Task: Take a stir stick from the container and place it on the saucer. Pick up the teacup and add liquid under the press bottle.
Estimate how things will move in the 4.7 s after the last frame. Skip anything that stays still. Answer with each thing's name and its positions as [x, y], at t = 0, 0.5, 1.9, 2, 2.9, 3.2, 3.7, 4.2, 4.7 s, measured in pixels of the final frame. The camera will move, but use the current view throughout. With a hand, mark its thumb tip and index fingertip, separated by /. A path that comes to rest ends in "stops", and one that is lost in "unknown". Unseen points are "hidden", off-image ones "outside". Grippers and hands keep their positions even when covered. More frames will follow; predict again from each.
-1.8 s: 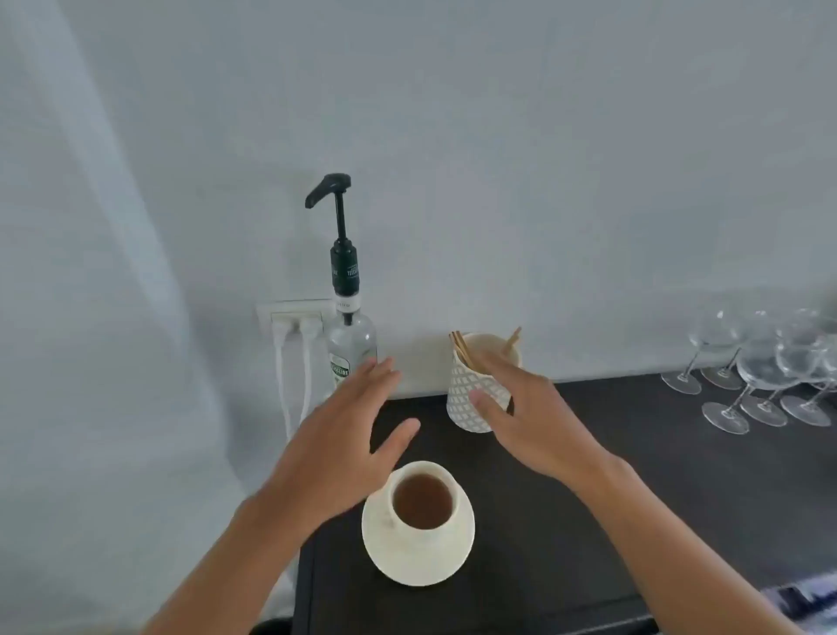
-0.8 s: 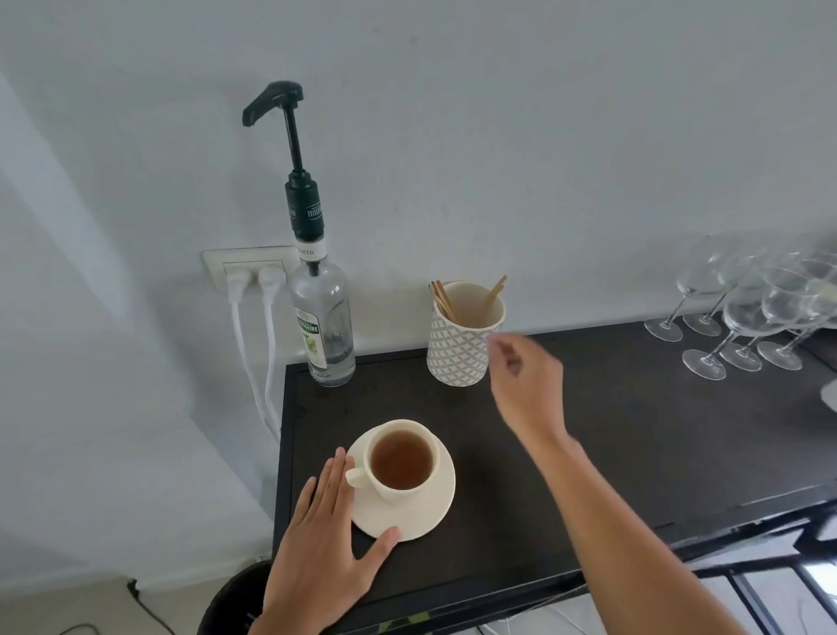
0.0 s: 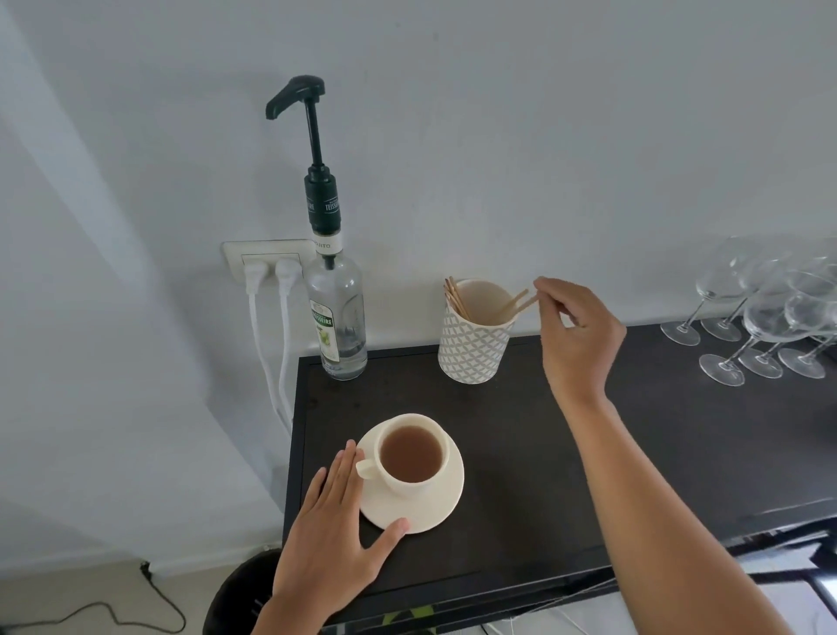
white teacup: [411, 454] [411, 454] [410, 455] [409, 454] [327, 278] [283, 208] [275, 181] [272, 175] [277, 185]
wooden stir stick: [519, 309] [468, 425] [449, 481] stops
left hand: [407, 519]/[365, 442] [409, 518]/[368, 447] [368, 479]/[364, 463] [369, 476]/[369, 460] [277, 288]/[285, 274] [227, 209]/[235, 199] [216, 182]/[224, 182] [213, 174]/[223, 178] [217, 186]/[226, 178]
right hand: [552, 293]/[545, 281] [483, 486]/[479, 475] [431, 485]/[432, 421] [428, 486]/[426, 420] [374, 196]/[371, 154] [357, 124]/[300, 66] [365, 119]/[307, 72] [363, 110]/[304, 62] [365, 112]/[321, 50]

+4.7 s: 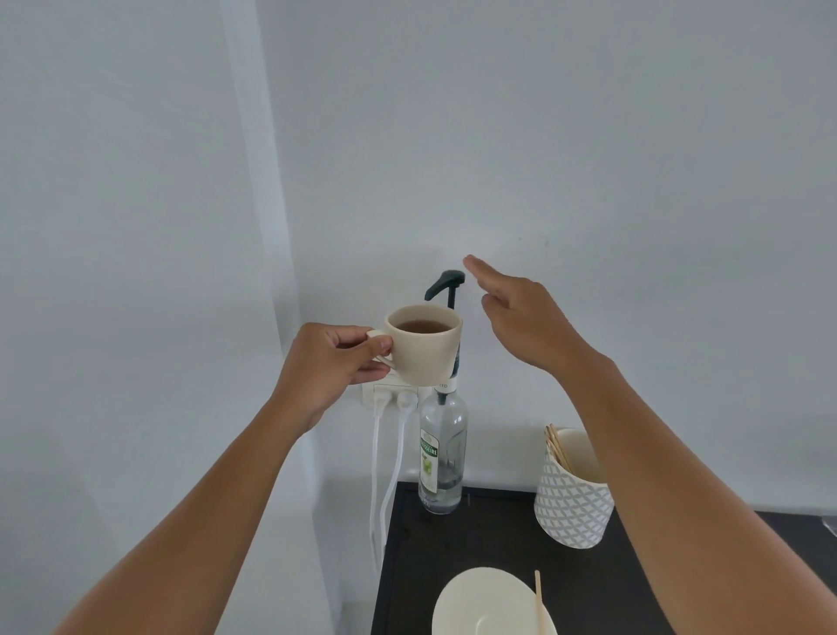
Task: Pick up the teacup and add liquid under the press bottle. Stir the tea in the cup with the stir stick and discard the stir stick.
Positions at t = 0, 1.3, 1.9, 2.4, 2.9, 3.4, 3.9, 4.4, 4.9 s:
white teacup: [424, 343] [500, 611] stops
wooden stir stick: outside outside [606, 619] [562, 605] [558, 608] [554, 600] [560, 600] [533, 591] [555, 608]
left hand: [384, 342]/[391, 337] [464, 634]/[464, 614] outside/[463, 609] outside/[465, 612] outside/[464, 610] outside/[464, 612] [450, 627]/[461, 617] stops
right hand: [493, 296]/[466, 258] [563, 632]/[541, 592] [640, 626]/[632, 622] [601, 603]/[584, 599] [591, 608]/[574, 604] [582, 607]/[565, 601] [583, 604]/[565, 600] [557, 592]/[540, 587] [564, 577]/[554, 586]

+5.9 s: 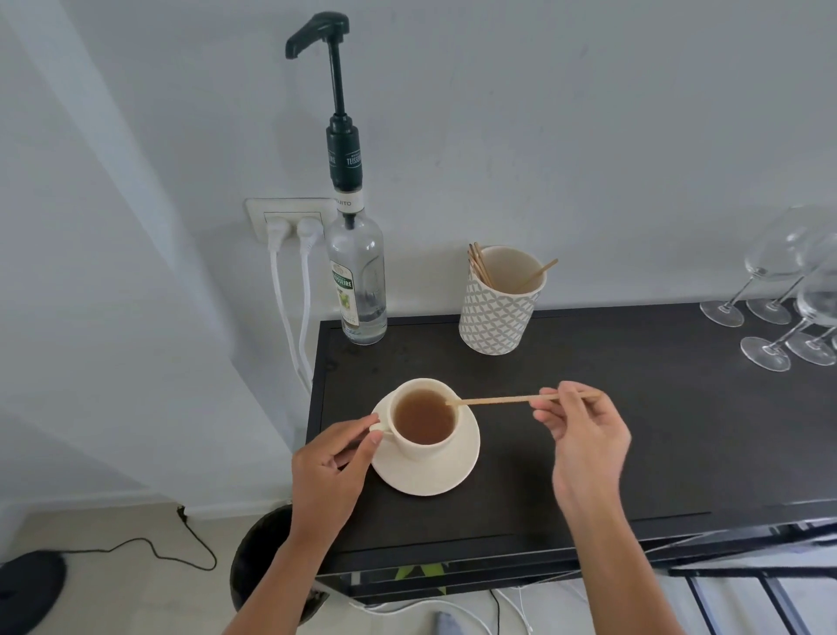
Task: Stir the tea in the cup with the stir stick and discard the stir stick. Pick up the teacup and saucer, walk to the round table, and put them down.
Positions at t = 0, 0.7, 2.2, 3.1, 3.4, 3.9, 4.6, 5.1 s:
white teacup: [424, 418] [424, 418] [424, 418] [422, 418] [396, 438] [243, 606] hidden hidden
white saucer: [424, 446] [424, 446] [424, 446] [423, 443] [400, 464] [261, 619] hidden hidden
left hand: [375, 439]/[374, 413] [376, 440]/[372, 417] [299, 456]/[312, 461] [392, 409]/[392, 432] [361, 439]/[362, 456] outside unknown
right hand: [565, 388]/[561, 385] [555, 401]/[545, 395] [436, 406]/[418, 406] [457, 407]/[454, 438] [430, 424]/[429, 425] [270, 579]/[271, 546] unknown

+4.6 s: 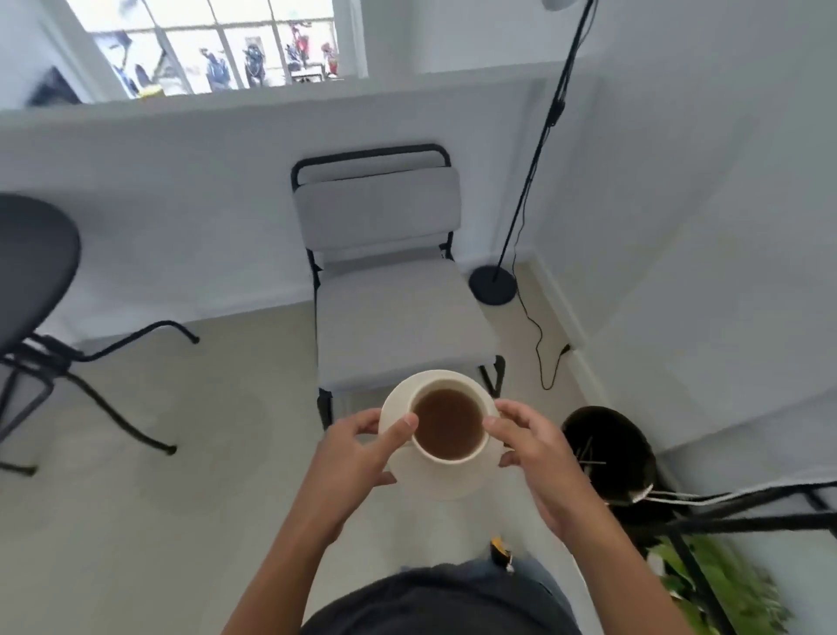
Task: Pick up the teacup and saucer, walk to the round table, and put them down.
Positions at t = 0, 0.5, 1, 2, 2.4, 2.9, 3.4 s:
white teacup: [447, 422] [149, 410] outside outside outside outside outside
white saucer: [443, 436] [162, 425] outside outside outside outside outside
left hand: [414, 414]/[411, 413] [91, 426]/[108, 429] outside outside outside outside outside
right hand: [485, 422]/[484, 401] [173, 388]/[177, 385] outside outside outside outside outside

